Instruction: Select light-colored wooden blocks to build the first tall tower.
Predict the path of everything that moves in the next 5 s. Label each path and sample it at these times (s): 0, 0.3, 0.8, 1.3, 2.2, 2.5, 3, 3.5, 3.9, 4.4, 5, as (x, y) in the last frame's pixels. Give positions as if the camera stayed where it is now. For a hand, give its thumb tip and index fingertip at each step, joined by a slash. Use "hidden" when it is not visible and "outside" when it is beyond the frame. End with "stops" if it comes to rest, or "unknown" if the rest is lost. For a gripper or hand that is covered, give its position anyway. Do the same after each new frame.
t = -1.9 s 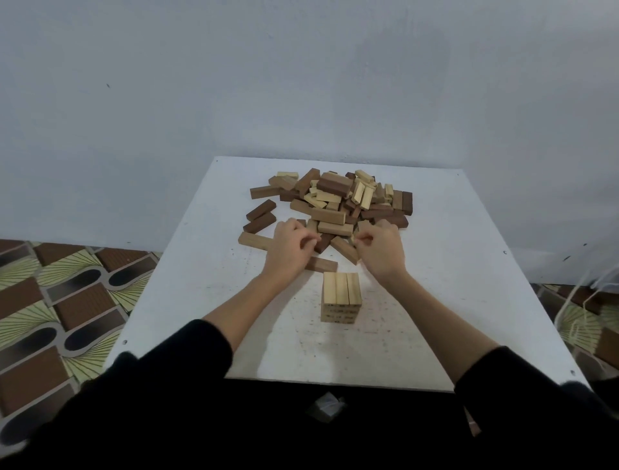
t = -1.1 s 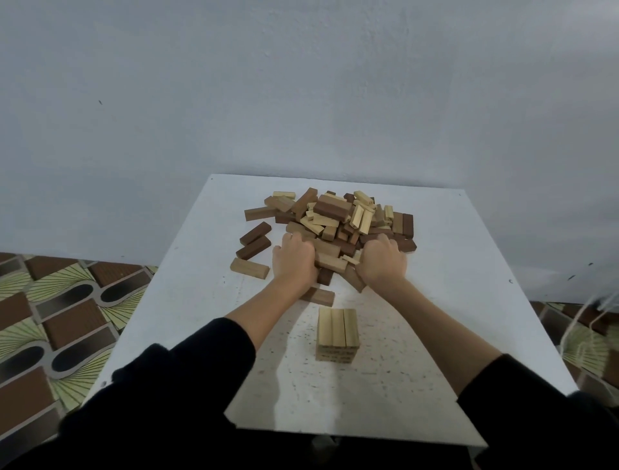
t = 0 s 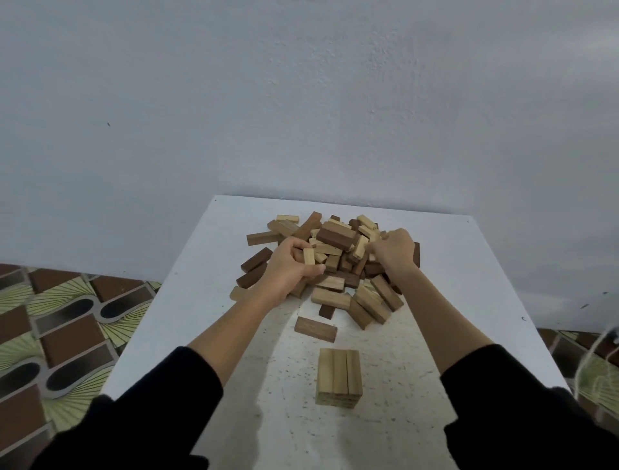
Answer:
light wooden block: (309, 257) (292, 274) (219, 345) (219, 351) (229, 342) (229, 342) (230, 342) (229, 342) (229, 329) (323, 352) (339, 376)
light wooden block: (375, 242) (309, 268) (232, 343) (232, 344) (227, 333) (228, 333) (229, 333) (226, 334) (225, 320) (322, 340) (339, 365)
light wooden block: hidden hidden (252, 321) (251, 335) (230, 322) (229, 323) (228, 323) (224, 325) (222, 310) (321, 328) (339, 353)
left hand: (325, 267)/(312, 248) (310, 294)/(295, 261) (241, 360)/(237, 322) (208, 338)/(222, 313) (227, 346)/(221, 300) (226, 349)/(211, 297) (225, 347)/(213, 299) (226, 351)/(211, 301) (228, 337)/(209, 278) (319, 365)/(314, 288) (339, 394)/(338, 313)
right hand: (367, 247)/(383, 246) (301, 268)/(311, 267) (243, 323)/(252, 313) (260, 321)/(256, 313) (264, 330)/(248, 306) (263, 331)/(251, 307) (261, 332)/(248, 309) (261, 333)/(246, 310) (240, 326)/(235, 280) (335, 367)/(327, 304) (344, 392)/(344, 321)

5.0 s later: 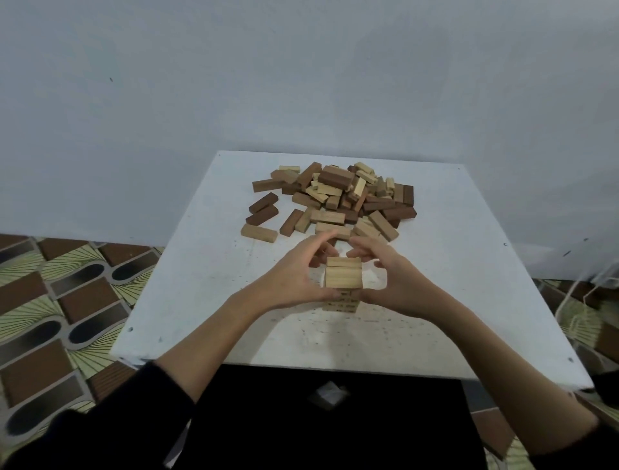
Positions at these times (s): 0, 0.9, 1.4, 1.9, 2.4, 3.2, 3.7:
left hand: (343, 294)/(342, 230) (344, 297)/(339, 234) (342, 299)/(325, 246) (341, 299)/(329, 248) (340, 298)/(328, 249) (348, 303)/(322, 239) (346, 298)/(326, 232)
right hand: (348, 293)/(347, 238) (342, 297)/(346, 238) (338, 293)/(362, 246) (337, 291)/(361, 249) (342, 290)/(362, 250) (336, 302)/(364, 239) (335, 299)/(351, 240)

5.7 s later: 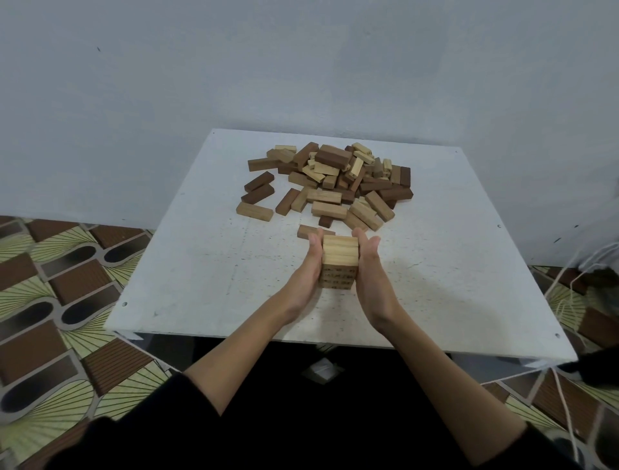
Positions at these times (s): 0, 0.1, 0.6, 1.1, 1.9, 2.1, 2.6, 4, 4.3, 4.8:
light wooden block: hidden hidden hidden hidden (321, 169) (319, 169) (278, 190) (232, 248) stops
light wooden block: hidden hidden (356, 167) (356, 167) (357, 163) (356, 164) (315, 169) (243, 247) stops
light wooden block: hidden hidden hidden hidden hidden hidden (313, 153) (261, 246) stops
left hand: (324, 227)/(336, 231) (326, 231)/(330, 232) (301, 221)/(312, 218) (311, 185)/(319, 180) (323, 172)/(315, 163) (322, 170)/(316, 164) (277, 189)/(283, 182) (245, 264)/(239, 223) (246, 265)/(240, 220) (248, 264)/(242, 217)
right hand: (370, 235)/(352, 224) (365, 234)/(349, 226) (368, 224)/(360, 221) (377, 203)/(366, 206) (350, 179)/(366, 160) (347, 180)/(361, 163) (311, 189)/(326, 170) (266, 235)/(259, 229) (268, 243)/(259, 220) (245, 259)/(247, 216)

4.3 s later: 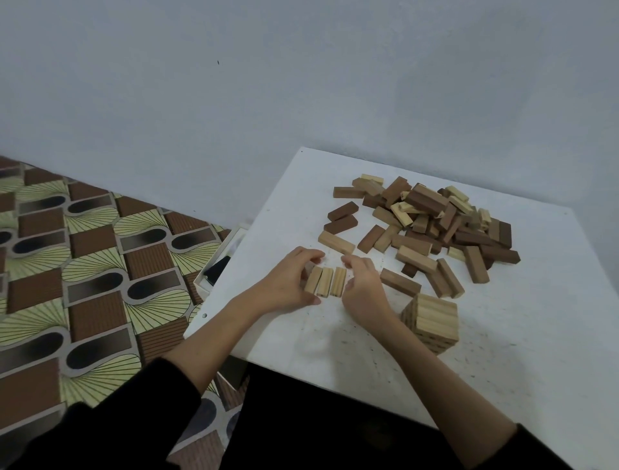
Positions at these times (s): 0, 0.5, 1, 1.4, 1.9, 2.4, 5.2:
light wooden block: (312, 280) (315, 283) (315, 284) (334, 261) (421, 292) (423, 306) (423, 308)
light wooden block: (325, 282) (325, 284) (325, 284) (346, 263) (438, 295) (440, 312) (437, 312)
light wooden block: (338, 281) (336, 284) (336, 285) (358, 263) (450, 298) (452, 314) (451, 316)
left hand: (322, 300)/(323, 252) (324, 300)/(326, 249) (326, 299)/(325, 247) (345, 280)/(347, 220) (435, 315)/(440, 244) (436, 333)/(444, 259) (415, 293)/(420, 287)
right hand: (348, 283)/(341, 255) (324, 295)/(332, 250) (324, 293)/(328, 252) (348, 273)/(351, 219) (433, 312)/(448, 246) (434, 331)/(451, 262) (480, 300)/(445, 279)

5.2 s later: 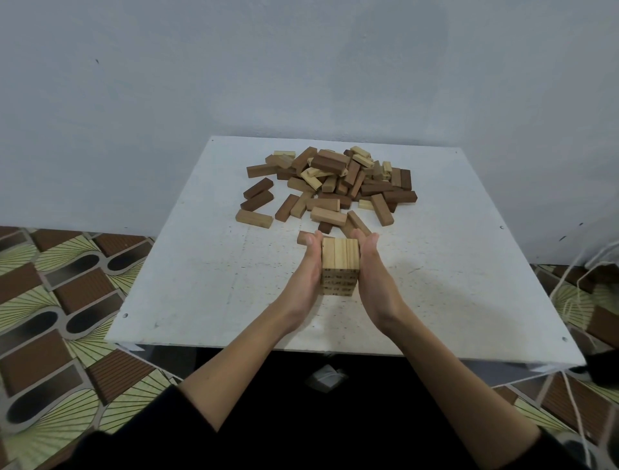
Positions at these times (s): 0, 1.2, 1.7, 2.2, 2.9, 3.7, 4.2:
left hand: (316, 241)/(328, 237) (340, 277)/(328, 224) (309, 228)/(350, 247) (317, 229)/(356, 243) (339, 280)/(330, 217) (335, 291)/(320, 219) (334, 289)/(321, 221)
right hand: (368, 232)/(347, 225) (337, 275)/(346, 215) (367, 225)/(334, 238) (365, 230)/(326, 245) (341, 280)/(348, 217) (338, 291)/(349, 223) (337, 287)/(348, 224)

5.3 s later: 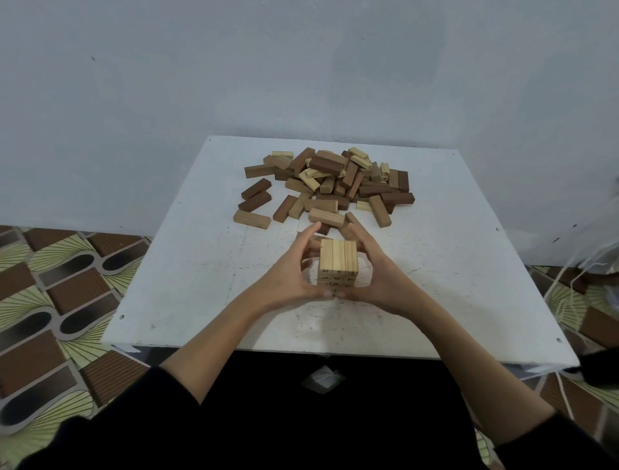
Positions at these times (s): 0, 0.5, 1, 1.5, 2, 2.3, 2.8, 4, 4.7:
light wooden block: (309, 180) (309, 180) (311, 183) (309, 175) (293, 156) (292, 152) (286, 160) (228, 258) (234, 259)
light wooden block: (360, 162) (360, 162) (360, 162) (360, 162) (363, 161) (361, 151) (303, 155) (242, 259) (236, 251)
light wooden block: (364, 205) (364, 205) (361, 209) (356, 206) hidden hidden hidden (249, 255) (233, 241)
left hand: (336, 296)/(320, 225) (306, 197)/(311, 189) (289, 194)/(308, 180) (295, 196)/(306, 189) (296, 161)/(298, 148) (300, 158)/(295, 145) (295, 160)/(289, 152) (217, 263)/(231, 237) (239, 264)/(233, 220)
right hand: (333, 294)/(344, 223) (376, 197)/(365, 197) (372, 199)/(361, 194) (368, 217)/(364, 215) (365, 161)/(372, 157) (366, 156)/(373, 154) (296, 164)/(306, 151) (272, 254)/(255, 242) (270, 244)/(249, 227)

